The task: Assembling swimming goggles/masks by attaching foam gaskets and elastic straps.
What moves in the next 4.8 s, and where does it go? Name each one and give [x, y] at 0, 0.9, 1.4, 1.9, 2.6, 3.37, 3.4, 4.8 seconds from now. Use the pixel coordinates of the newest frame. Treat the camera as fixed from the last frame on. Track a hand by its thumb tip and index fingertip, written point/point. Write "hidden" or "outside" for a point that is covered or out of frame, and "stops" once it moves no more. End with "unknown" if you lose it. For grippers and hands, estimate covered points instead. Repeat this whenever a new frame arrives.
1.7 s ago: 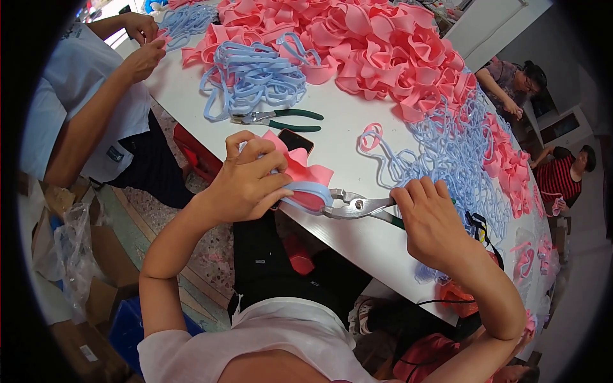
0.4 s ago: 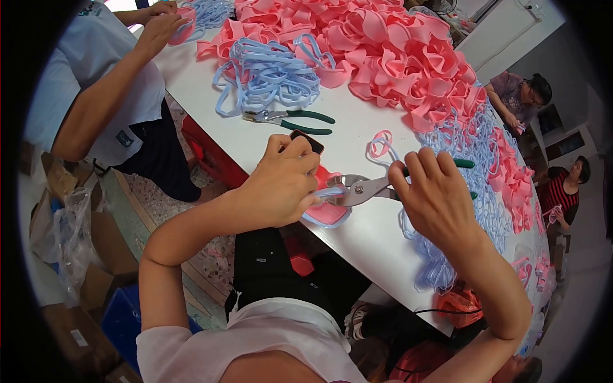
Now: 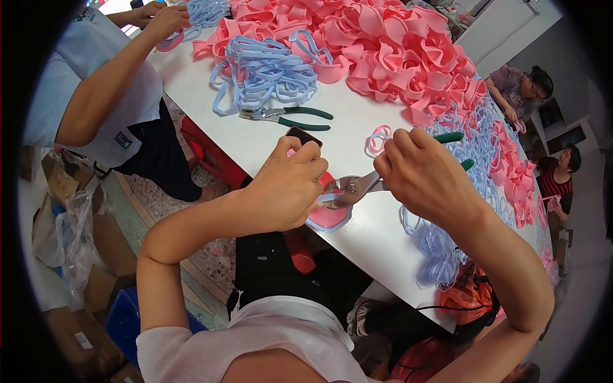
pink and blue swim mask: [324, 201] [320, 177] [303, 153] [309, 160] [307, 164] [309, 163] [309, 165] [323, 176]
green-handled pliers: [375, 182] [388, 186] [379, 196] [376, 193] [370, 200] [369, 204] [369, 204] [388, 189]
left hand: [313, 208]/[309, 195] [309, 185]/[304, 174] [302, 150]/[297, 151] [308, 160]/[301, 159] [307, 164]/[300, 165] [303, 168]/[294, 167] [303, 169]/[293, 168] [309, 189]/[305, 178]
right hand: [398, 170]/[402, 165] [427, 197]/[425, 190] [400, 234]/[392, 204] [401, 227]/[396, 207] [396, 237]/[384, 210] [397, 238]/[384, 209] [398, 239]/[385, 209] [420, 202]/[416, 188]

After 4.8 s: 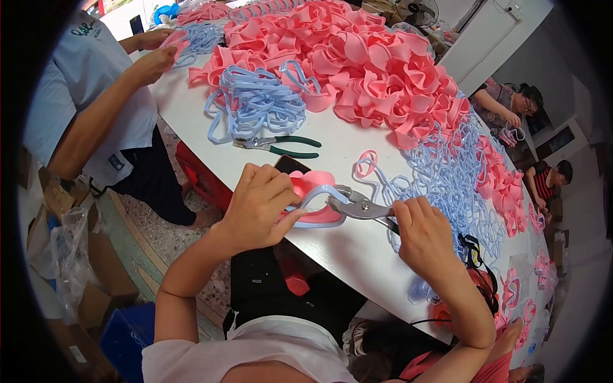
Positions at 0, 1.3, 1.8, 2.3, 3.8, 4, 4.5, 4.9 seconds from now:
pink and blue swim mask: [312, 201] [320, 225] [338, 234] [339, 224] [351, 190] [347, 193] [354, 194] [342, 212]
green-handled pliers: [374, 211] [365, 243] stops
left hand: [299, 214]/[295, 203] [302, 194]/[312, 174] [324, 199]/[332, 176] [325, 211]/[345, 192] [345, 224]/[343, 215] [344, 225]/[341, 221] [330, 235]/[316, 209] [316, 212]/[319, 194]
right hand: [404, 221]/[400, 208] [344, 223]/[353, 208] [369, 239]/[354, 207] [391, 225]/[388, 206] [364, 236]/[382, 221] [362, 240]/[379, 224] [380, 236]/[390, 219] [378, 246]/[388, 231]

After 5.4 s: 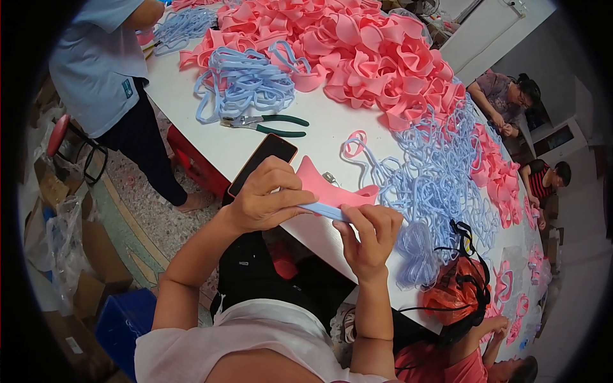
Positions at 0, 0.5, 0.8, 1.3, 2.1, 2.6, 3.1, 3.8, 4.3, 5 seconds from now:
pink and blue swim mask: [328, 198] [300, 176] [281, 170] [274, 175] [285, 181] [287, 180] [285, 181] [263, 190] [311, 238] [333, 250]
green-handled pliers: [331, 182] [347, 215] [350, 210] [332, 201] [340, 199] [339, 199] [358, 197] [356, 216] [339, 210] [339, 210]
left hand: [306, 211]/[313, 196] [270, 188]/[276, 174] [254, 185]/[258, 168] [253, 192]/[259, 176] [271, 200]/[275, 186] [275, 201]/[280, 186] [280, 204]/[285, 189] [237, 198]/[229, 181] [289, 252]/[284, 237] [318, 269]/[308, 252]
right hand: [331, 222]/[347, 206] [351, 240]/[366, 223] [365, 229]/[372, 221] [378, 216]/[366, 182] [384, 195]/[378, 178] [386, 194]/[382, 181] [402, 195]/[388, 180] [356, 229]/[374, 226] [376, 224]/[360, 235] [388, 256]/[377, 257]

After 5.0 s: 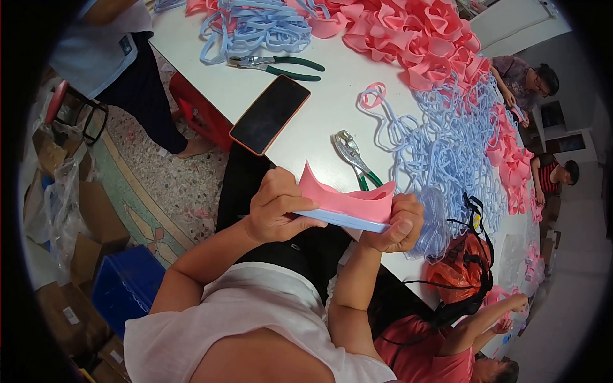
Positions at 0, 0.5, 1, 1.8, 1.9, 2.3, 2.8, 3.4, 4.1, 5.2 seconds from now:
pink and blue swim mask: [345, 205] [340, 200] [371, 201] [379, 208] [377, 201] [309, 166] [303, 145] [312, 133] [329, 134] [367, 166]
green-handled pliers: [357, 165] [357, 165] [357, 165] [357, 165] [357, 165] [357, 165] [363, 171] [369, 201] [357, 187] [366, 185]
left hand: [325, 225]/[316, 204] [320, 220]/[319, 199] [277, 227]/[281, 219] [278, 200]/[274, 185] [291, 229]/[298, 212] [319, 211]/[308, 165] [294, 165]/[291, 127] [301, 166]/[295, 116] [306, 167]/[325, 117] [333, 175]/[364, 131]
right hand: [406, 218]/[391, 219] [393, 218]/[383, 218] [431, 230]/[413, 229] [433, 240]/[416, 239] [429, 239]/[409, 237] [322, 220]/[332, 221] [369, 200]/[381, 187] [358, 240]/[339, 210] [354, 210]/[366, 210] [398, 163]/[399, 154]

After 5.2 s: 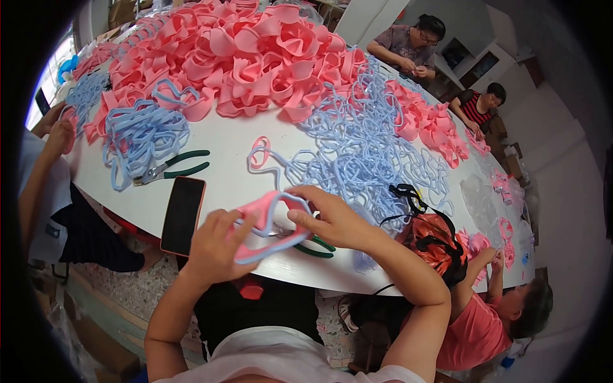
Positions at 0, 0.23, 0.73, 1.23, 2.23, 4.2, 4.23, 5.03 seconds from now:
pink and blue swim mask: [270, 226] [338, 173] hidden hidden hidden hidden hidden hidden
light blue mask frame: [174, 94] [174, 94] [174, 94] [174, 94] [195, 190] [248, 235] [246, 236] [261, 242]
pink mask gasket: hidden hidden hidden hidden hidden [260, 190] [261, 190] [228, 190]
left hand: [250, 246]/[247, 202] [268, 264]/[258, 195] unknown
right hand: [295, 209]/[297, 197] [363, 161]/[365, 154] [440, 140]/[444, 137] [178, 118]/[171, 106] [195, 176]/[181, 181] [235, 252]/[234, 239] [236, 255]/[234, 242] [254, 228]/[245, 183]

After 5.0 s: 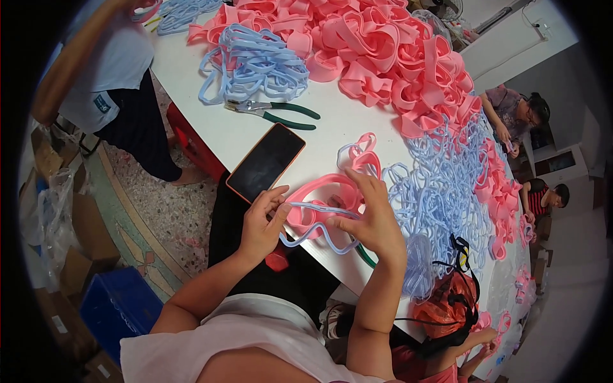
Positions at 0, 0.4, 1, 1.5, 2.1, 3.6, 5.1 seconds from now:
light blue mask frame: [320, 224] [320, 222] [322, 228] [320, 235] [320, 239] [319, 244] [330, 245]
pink mask gasket: [324, 201] [329, 208] [324, 232] [321, 240] [322, 238] [319, 246] [330, 248]
left hand: [288, 204]/[288, 193] [296, 205]/[297, 194] [298, 197]/[291, 199] [306, 200]/[303, 204] [302, 214]/[306, 201] [290, 211]/[297, 204] [300, 216]/[309, 206]
right hand: [338, 214]/[353, 169] [352, 221]/[361, 191] [348, 233]/[355, 226] [347, 251]/[350, 222] [353, 247]/[362, 224] [340, 268]/[341, 245] [336, 277]/[342, 236]

